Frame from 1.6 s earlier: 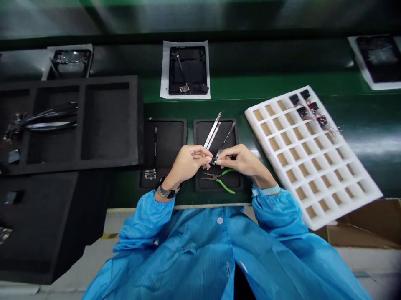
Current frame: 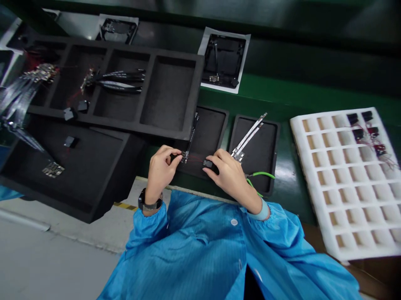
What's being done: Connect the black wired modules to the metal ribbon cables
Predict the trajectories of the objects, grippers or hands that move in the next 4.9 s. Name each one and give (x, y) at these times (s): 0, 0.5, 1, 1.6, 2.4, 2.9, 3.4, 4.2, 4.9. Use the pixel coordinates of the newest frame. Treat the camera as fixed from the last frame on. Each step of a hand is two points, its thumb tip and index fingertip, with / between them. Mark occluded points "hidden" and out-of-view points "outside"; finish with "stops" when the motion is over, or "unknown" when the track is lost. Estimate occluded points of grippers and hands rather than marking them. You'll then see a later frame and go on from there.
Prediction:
long black foam compartment tray: (107, 85) (107, 85) (107, 85) (106, 87) (112, 83) (269, 75) stops
bunch of black wired modules: hidden hidden hidden hidden hidden hidden hidden (373, 169) outside
left hand: (181, 156)/(182, 154) (181, 157)/(182, 156) (150, 143)/(152, 146) (160, 123)/(163, 125) (156, 127)/(163, 126) (232, 172)/(230, 163) (236, 175)/(242, 169) (236, 176)/(240, 172) (236, 176)/(240, 173)
right hand: (206, 166)/(205, 160) (206, 165)/(203, 157) (242, 155)/(250, 154) (238, 159)/(245, 157) (236, 164)/(240, 156) (318, 191)/(327, 186) outside (370, 169)/(375, 176) outside

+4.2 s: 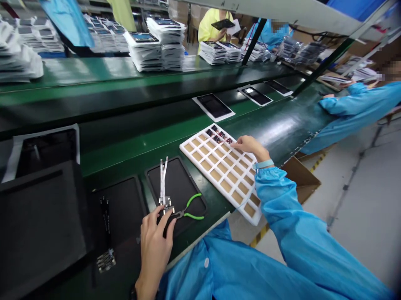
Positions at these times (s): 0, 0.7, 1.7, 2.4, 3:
bunch of black wired modules: (233, 145) (237, 142) (173, 179) (180, 181) (181, 185)
left hand: (172, 219)/(173, 211) (171, 219)/(173, 212) (124, 244)/(127, 236) outside outside
right hand: (232, 146)/(237, 147) (238, 139)/(242, 140) (167, 180)/(173, 179) (178, 177)/(180, 174) (177, 178)/(180, 177)

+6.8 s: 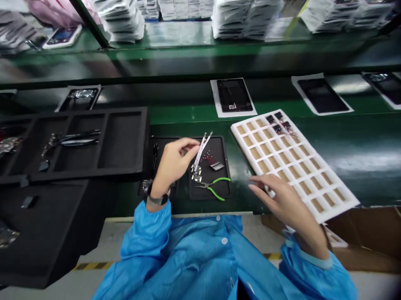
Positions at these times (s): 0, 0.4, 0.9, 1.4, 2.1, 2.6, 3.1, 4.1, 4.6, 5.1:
bunch of black wired modules: (216, 165) (216, 163) (214, 165) (218, 161) (218, 160) (218, 158) (213, 156) stops
ribbon cable with small circuit board: hidden hidden hidden hidden hidden hidden (196, 174) (198, 172) (197, 169) (187, 177)
left hand: (198, 148)/(200, 147) (153, 183)/(156, 184) (153, 176)/(155, 176) (155, 175)/(157, 175) (156, 174)/(158, 174) (158, 174)/(160, 174) (191, 178)/(197, 174) (197, 175)/(197, 172) (204, 181)/(202, 181) (185, 171)/(183, 165)
right hand: (251, 185)/(249, 180) (211, 166)/(213, 164) (212, 168)/(211, 163) (215, 165)/(214, 157) (220, 156)/(217, 153) (218, 162)/(216, 157) (219, 160)/(222, 164) (212, 169)/(211, 169) (212, 169)/(214, 175) (205, 170)/(208, 175)

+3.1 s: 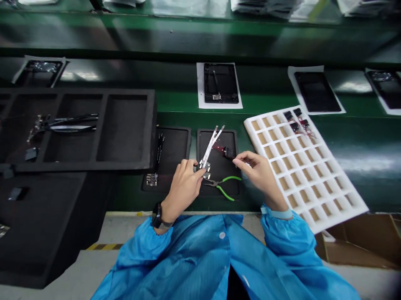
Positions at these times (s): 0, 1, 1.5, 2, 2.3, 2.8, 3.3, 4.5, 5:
ribbon cable with small circuit board: (204, 172) (207, 169) (206, 166) (198, 176) (195, 173) (201, 180) (202, 180) (202, 188) (198, 188)
black wired module: hidden (227, 168) (227, 170) (223, 173) (213, 173) (217, 178) (212, 181) (213, 185) (211, 182)
left hand: (199, 176)/(206, 171) (206, 172)/(206, 169) (213, 179)/(211, 179) (196, 170)/(192, 162) (195, 174)/(194, 166) (204, 181)/(199, 177) (204, 181)/(199, 176) (205, 189)/(199, 179) (201, 190)/(195, 180)
right hand: (233, 160)/(236, 164) (225, 168)/(222, 167) (224, 168)/(225, 174) (220, 171)/(220, 175) (209, 173)/(210, 176) (204, 180)/(205, 185) (206, 181)/(208, 188) (203, 192)/(205, 193) (199, 191)/(201, 192)

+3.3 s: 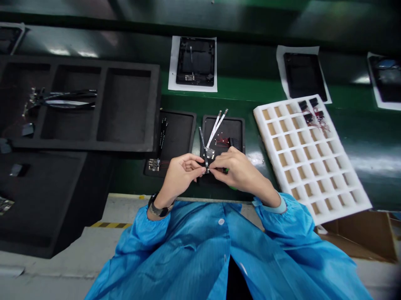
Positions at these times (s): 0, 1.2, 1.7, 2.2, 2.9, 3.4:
ribbon cable with small circuit board: (207, 168) (207, 176) (203, 176) (164, 168) (160, 164) (153, 163)
black wired module: (217, 170) (218, 173) (216, 171) (190, 167) (181, 165) (180, 164)
left hand: (209, 169)/(204, 163) (209, 177)/(203, 167) (205, 177)/(199, 168) (162, 167)/(161, 165) (154, 164)/(156, 164) (78, 164)/(86, 162)
right hand: (210, 169)/(212, 176) (207, 179)/(209, 181) (203, 179)/(204, 180) (187, 171)/(181, 169) (179, 168)/(174, 165) (182, 166)/(175, 159)

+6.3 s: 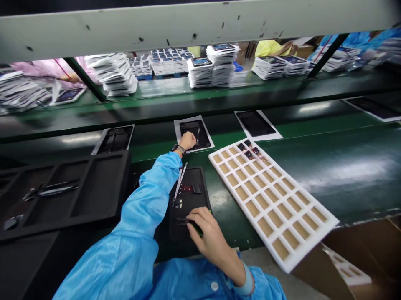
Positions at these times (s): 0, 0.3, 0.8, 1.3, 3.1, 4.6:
ribbon cable and module assembly: (196, 138) (189, 143) (170, 152) stops
ribbon cable and module assembly: hidden hidden hidden hidden (21, 195) (49, 209)
left hand: (198, 144)/(194, 141) (196, 142)/(195, 140) (141, 175)/(151, 172) (143, 234)/(155, 229) outside (38, 221)/(35, 216)
right hand: (190, 225)/(184, 222) (189, 228)/(182, 227) (161, 238)/(162, 221) outside/(139, 286) (85, 296)/outside (68, 211)/(61, 194)

